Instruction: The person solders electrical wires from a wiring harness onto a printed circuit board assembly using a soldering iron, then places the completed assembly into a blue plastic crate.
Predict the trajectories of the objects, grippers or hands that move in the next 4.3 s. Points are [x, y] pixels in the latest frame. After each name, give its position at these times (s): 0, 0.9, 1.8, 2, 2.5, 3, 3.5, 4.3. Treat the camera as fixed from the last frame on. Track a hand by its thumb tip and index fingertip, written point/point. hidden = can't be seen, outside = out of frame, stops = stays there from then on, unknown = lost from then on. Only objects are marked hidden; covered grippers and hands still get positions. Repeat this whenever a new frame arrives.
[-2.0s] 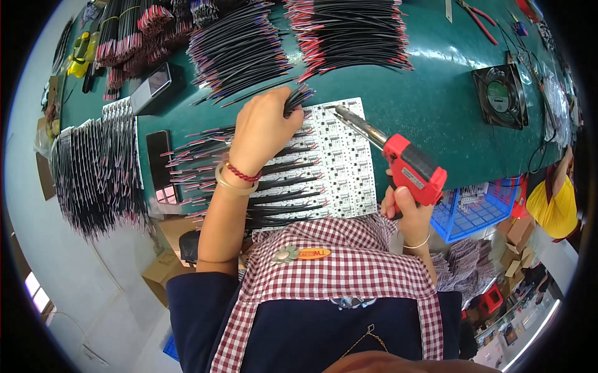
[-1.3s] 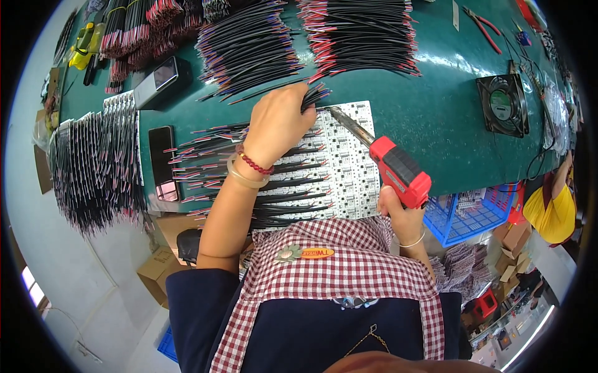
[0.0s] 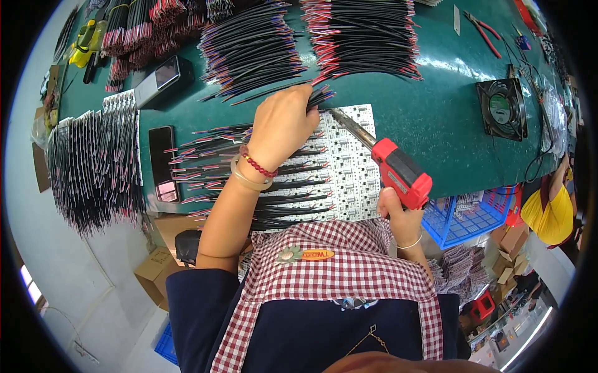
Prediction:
red soldering gun: [392, 164] [398, 169] [402, 170] [397, 169] [405, 174] [424, 191] [396, 182] [395, 181]
handful of black wires with purple tips: [315, 99] [316, 101] [318, 102] [319, 103] [322, 105] [304, 85] [323, 115] [327, 113]
left hand: [311, 108]/[304, 104] [313, 109]/[307, 103] [314, 113]/[311, 105] [315, 112]/[311, 104] [316, 112]/[313, 104] [312, 95]/[303, 89] [322, 123]/[314, 113] [318, 120]/[310, 118]
right hand: [378, 192]/[382, 189] [384, 194]/[389, 190] [390, 194]/[388, 182] [383, 194]/[386, 191] [393, 197]/[388, 186] [410, 214]/[404, 193] [385, 205]/[381, 203] [381, 205]/[383, 205]

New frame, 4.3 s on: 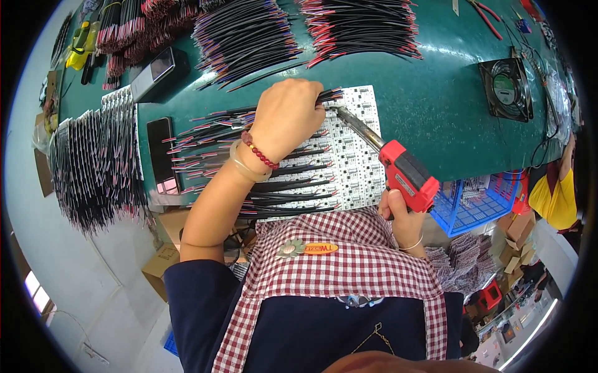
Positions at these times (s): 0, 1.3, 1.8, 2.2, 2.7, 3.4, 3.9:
red soldering gun: [399, 165] [407, 177] [416, 188] [410, 193] [397, 185] stops
handful of black wires with purple tips: [325, 96] [328, 98] [305, 89] [315, 114] [324, 111] [331, 109] [333, 110]
left hand: [316, 104]/[308, 102] [318, 108]/[310, 102] [310, 99]/[304, 87] [317, 121]/[307, 112] [319, 119]/[309, 116] [319, 115]/[314, 111] [319, 114]/[315, 109]
right hand: [386, 191]/[387, 191] [393, 200]/[388, 183] [404, 210]/[395, 195] [400, 216]/[391, 205] [385, 208]/[380, 204] [388, 209]/[384, 192] [389, 207]/[384, 193]

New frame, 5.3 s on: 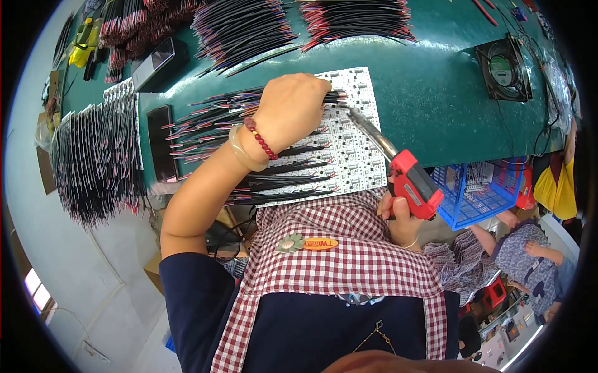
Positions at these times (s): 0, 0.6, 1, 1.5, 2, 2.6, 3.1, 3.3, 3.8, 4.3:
red soldering gun: [406, 174] [411, 167] [400, 172] [395, 174] stops
handful of black wires with purple tips: [332, 97] [304, 119] [310, 110] [319, 107] [315, 110] [318, 110] [317, 108] [317, 107] [319, 110] [322, 113]
left hand: [318, 104]/[315, 95] [310, 120]/[299, 111] [310, 113]/[306, 104] [312, 112]/[308, 109] stops
right hand: [395, 196]/[387, 186] [404, 192]/[390, 165] [395, 195]/[385, 179] [387, 197]/[382, 202] [386, 202]/[382, 207] [387, 200]/[380, 195] [389, 200]/[384, 208] stops

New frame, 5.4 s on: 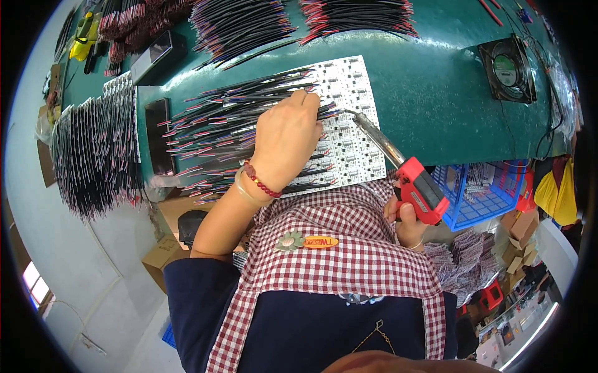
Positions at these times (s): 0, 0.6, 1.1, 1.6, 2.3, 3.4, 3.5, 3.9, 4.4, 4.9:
red soldering gun: [413, 180] [421, 191] [402, 188] [401, 189] [405, 187] [398, 189] [397, 188] [397, 190] [417, 181] [399, 155]
handful of black wires with purple tips: [324, 111] [318, 126] [319, 120] [322, 121] [329, 120] [326, 121] [326, 120] [325, 124] [316, 125] [296, 118]
left hand: [316, 119]/[310, 110] [316, 129]/[311, 115] [313, 126]/[308, 118] [313, 126]/[309, 121] [320, 128]/[311, 124] [320, 130]/[316, 120] [319, 129]/[316, 120] [318, 132]/[315, 124] [315, 130]/[304, 128] [312, 126]/[302, 108]
right hand: [402, 204]/[391, 204] [414, 215]/[398, 215] [395, 211]/[386, 213] [391, 213]/[382, 211] [395, 208]/[389, 214] [386, 212]/[382, 215] [386, 212]/[382, 214] [386, 212]/[383, 218] [401, 201]/[390, 189] [388, 178]/[370, 186]

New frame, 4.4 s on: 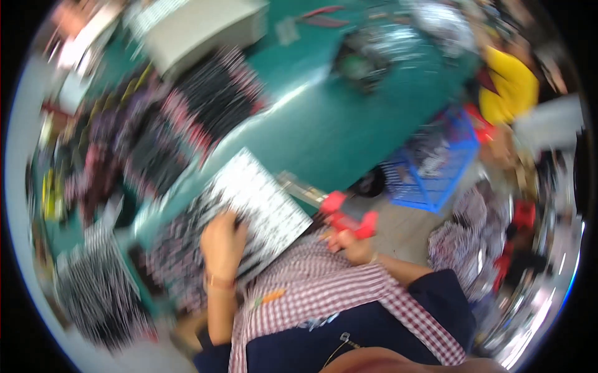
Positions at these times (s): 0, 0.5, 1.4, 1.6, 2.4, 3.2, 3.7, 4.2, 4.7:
red soldering gun: [340, 210] [305, 205] [294, 185] [301, 187] [366, 190] [336, 215] [340, 216] [335, 218] [336, 219]
handful of black wires with purple tips: [238, 222] [223, 224] [212, 196] [213, 198] [218, 221] [236, 209] [239, 204] stops
left hand: [239, 226]/[232, 228] [237, 223]/[224, 214] [225, 198]/[212, 187] [223, 197]/[213, 194] [225, 216]/[218, 212] [240, 209]/[234, 211] stops
right hand: [337, 233]/[324, 230] [306, 227]/[304, 239] [292, 207]/[288, 221] [300, 204]/[295, 220] [372, 211]/[350, 198] [338, 239]/[328, 226] [338, 241]/[334, 239] [336, 242]/[329, 230] [335, 243]/[332, 238]

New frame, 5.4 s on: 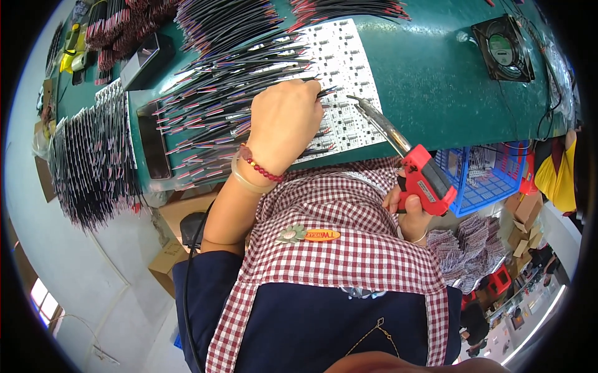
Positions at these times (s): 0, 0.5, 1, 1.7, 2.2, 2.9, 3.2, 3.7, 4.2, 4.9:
red soldering gun: [420, 169] [403, 170] [402, 172] [403, 170] [410, 170] [401, 175] [408, 176] [403, 175] [422, 177] [407, 183]
handful of black wires with purple tips: [324, 92] [323, 92] [322, 92] [320, 93] [322, 97] [324, 102] [325, 102] [328, 103] [323, 97] [320, 119]
right hand: [410, 197]/[395, 193] [394, 194]/[387, 182] [391, 195]/[386, 200] [394, 195]/[388, 196] [401, 197]/[390, 194] [391, 200]/[387, 182] [398, 198]/[388, 203] [392, 199]/[385, 205] [413, 203]/[398, 202] [397, 207]/[389, 210]

